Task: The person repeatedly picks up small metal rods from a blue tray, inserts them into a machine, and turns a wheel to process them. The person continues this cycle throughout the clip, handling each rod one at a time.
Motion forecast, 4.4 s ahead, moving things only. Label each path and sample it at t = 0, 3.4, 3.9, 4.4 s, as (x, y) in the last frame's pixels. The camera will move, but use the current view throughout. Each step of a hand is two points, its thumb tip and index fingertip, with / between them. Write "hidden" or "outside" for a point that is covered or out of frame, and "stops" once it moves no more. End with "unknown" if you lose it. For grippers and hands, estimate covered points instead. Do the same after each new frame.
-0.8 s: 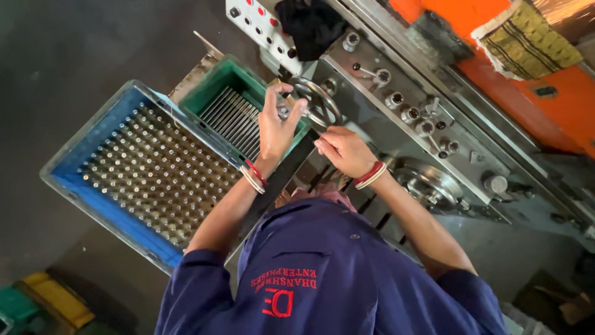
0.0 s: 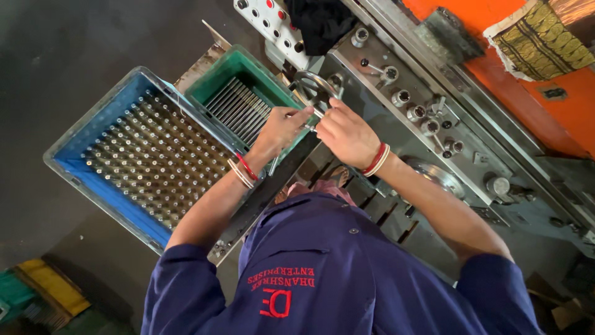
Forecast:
thin steel rod: (276, 158) hidden (561, 39) (594, 12)
left hand: (310, 108)/(308, 127) (572, 36)/(564, 40) outside outside

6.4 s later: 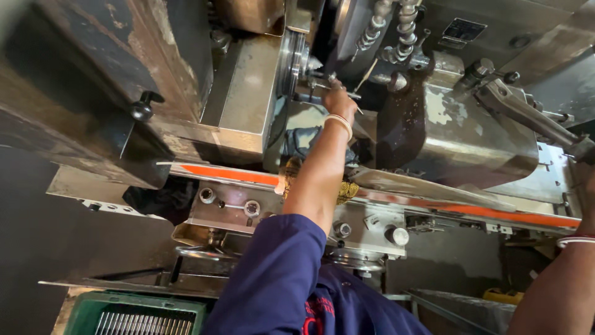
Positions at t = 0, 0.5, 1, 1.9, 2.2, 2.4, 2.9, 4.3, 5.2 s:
thin steel rod: (353, 104) (357, 75) (359, 75) (340, 89) (340, 89) (340, 89) hidden hidden hidden
thin steel rod: (338, 90) (344, 79) (342, 78) (322, 120) (260, 188) (221, 230) (129, 329) hidden hidden
steel drive dog clamp: hidden (326, 68) (326, 67) (306, 79) (295, 86) (295, 86) hidden hidden hidden
steel drive dog clamp: (313, 83) (316, 81) (315, 83) (316, 87) (162, 191) (118, 252) (103, 312) hidden outside
ball-knob control lever: (232, 207) (232, 207) (232, 207) (232, 207) (234, 208) (234, 215) (230, 226) stops
left hand: (332, 68)/(333, 67) (326, 59)/(332, 59) (354, 68)/(343, 65) (341, 103)/(340, 97) (182, 192)/(157, 186) (116, 253)/(121, 248) (98, 296)/(116, 304) outside outside

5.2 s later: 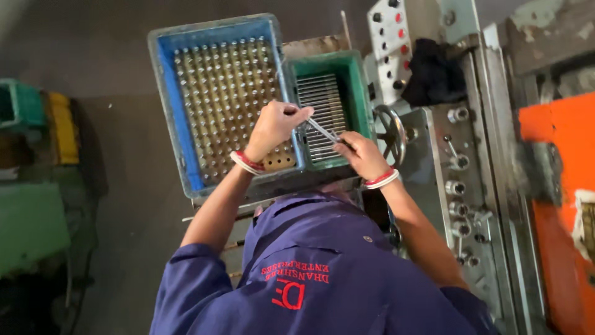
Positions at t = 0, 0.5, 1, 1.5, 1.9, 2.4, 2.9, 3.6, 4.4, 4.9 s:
thin steel rod: (322, 130) (374, 152) (399, 179) (347, 183) (350, 186) (345, 186) (375, 194) (338, 154) (350, 151) outside
steel drive dog clamp: (296, 112) (363, 132) (392, 158) (385, 172) (389, 174) (390, 178) (406, 187) (346, 128) (358, 127) outside
small metal hex key: hidden hidden (403, 193) (438, 191) (443, 199) (393, 206) (416, 219) hidden hidden hidden
left hand: (307, 109)/(298, 121) (369, 122)/(373, 133) (412, 164)/(399, 163) (404, 173)/(386, 180) (409, 175)/(389, 179) (405, 189)/(385, 190) (418, 177)/(408, 181) (355, 119)/(350, 125) (367, 115)/(366, 121) outside
right hand: (335, 146)/(339, 140) (382, 170)/(390, 173) (401, 200)/(401, 200) (398, 204)/(403, 196) (401, 210)/(407, 204) (387, 217)/(394, 222) (411, 232)/(420, 253) outside outside unknown

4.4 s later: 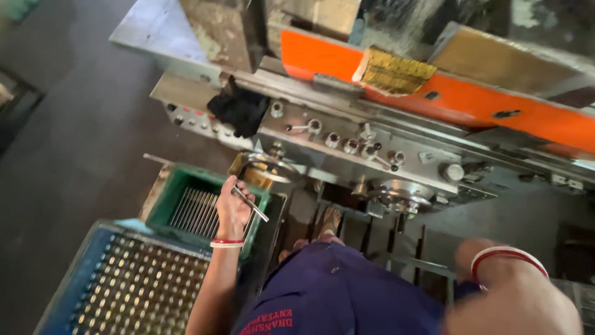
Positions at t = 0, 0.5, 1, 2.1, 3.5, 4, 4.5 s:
thin steel rod: hidden hidden hidden outside outside outside (433, 8)
thin steel rod: (253, 206) (322, 30) (419, 42) (439, 19) (438, 6) (437, 9) (445, 5)
steel drive dog clamp: (236, 190) (306, 16) hidden hidden hidden hidden hidden
left hand: (230, 177)/(234, 180) (319, 14)/(324, 15) outside outside outside outside outside

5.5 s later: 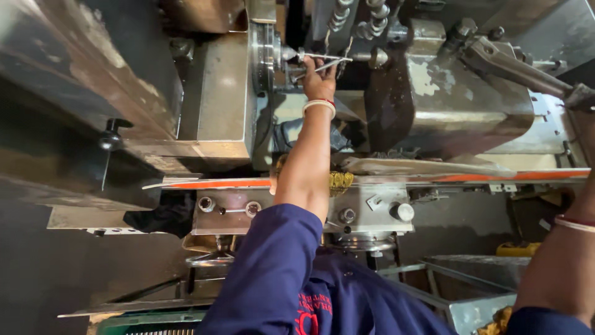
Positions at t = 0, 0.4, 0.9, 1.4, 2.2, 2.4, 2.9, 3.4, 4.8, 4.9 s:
thin steel rod: (324, 67) (324, 66) (335, 91) (274, 174) outside outside outside hidden hidden hidden
steel drive dog clamp: (299, 77) (300, 79) (310, 77) (164, 169) (131, 321) outside outside outside outside outside
small metal hex key: hidden hidden hidden hidden (142, 312) (147, 317) (138, 334) hidden hidden hidden
left hand: (298, 45)/(308, 44) (297, 43)/(307, 41) (328, 59)/(325, 52) (183, 177)/(160, 165) (119, 313)/(134, 317) outside outside outside outside outside
right hand: (585, 107)/(577, 114) (588, 113)/(583, 125) (514, 190)/(514, 178) (239, 229)/(222, 211) (148, 302)/(161, 312) (151, 307)/(163, 317) outside outside outside outside

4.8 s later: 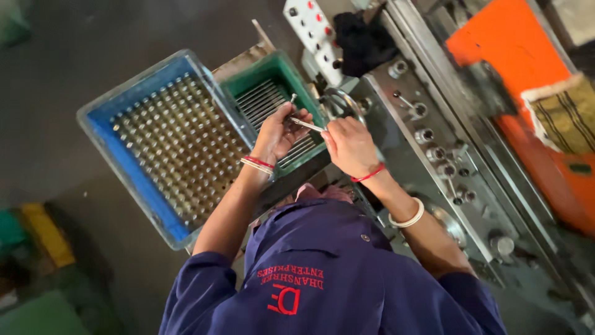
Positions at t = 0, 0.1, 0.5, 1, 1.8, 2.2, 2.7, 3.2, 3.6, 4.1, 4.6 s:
thin steel rod: (309, 126) (313, 127) (329, 131) (342, 129) (301, 171) (285, 150) (271, 132) (277, 126) (286, 138) (413, 118) outside
steel drive dog clamp: (289, 108) (296, 108) (319, 110) (322, 120) (327, 133) (338, 124) (301, 135) (301, 131) (301, 127) (493, 5) (573, 30)
small metal hex key: hidden hidden hidden hidden (344, 153) (352, 146) (403, 201) (394, 221) (474, 254) outside outside
left hand: (287, 104)/(294, 111) (293, 101)/(302, 107) (319, 95)/(328, 106) (345, 114)/(335, 117) (347, 131)/(336, 149) (359, 122)/(348, 137) (296, 142)/(305, 136) (297, 144)/(298, 143) (309, 135)/(307, 119) (507, 16)/(510, 11) outside
right hand: (323, 134)/(332, 135) (327, 140)/(336, 140) (337, 147)/(340, 150) (354, 145)/(353, 149) (348, 164)/(352, 162) (348, 153)/(361, 169) (407, 208)/(410, 226) (401, 222)/(401, 239) (408, 245)/(412, 256) outside outside

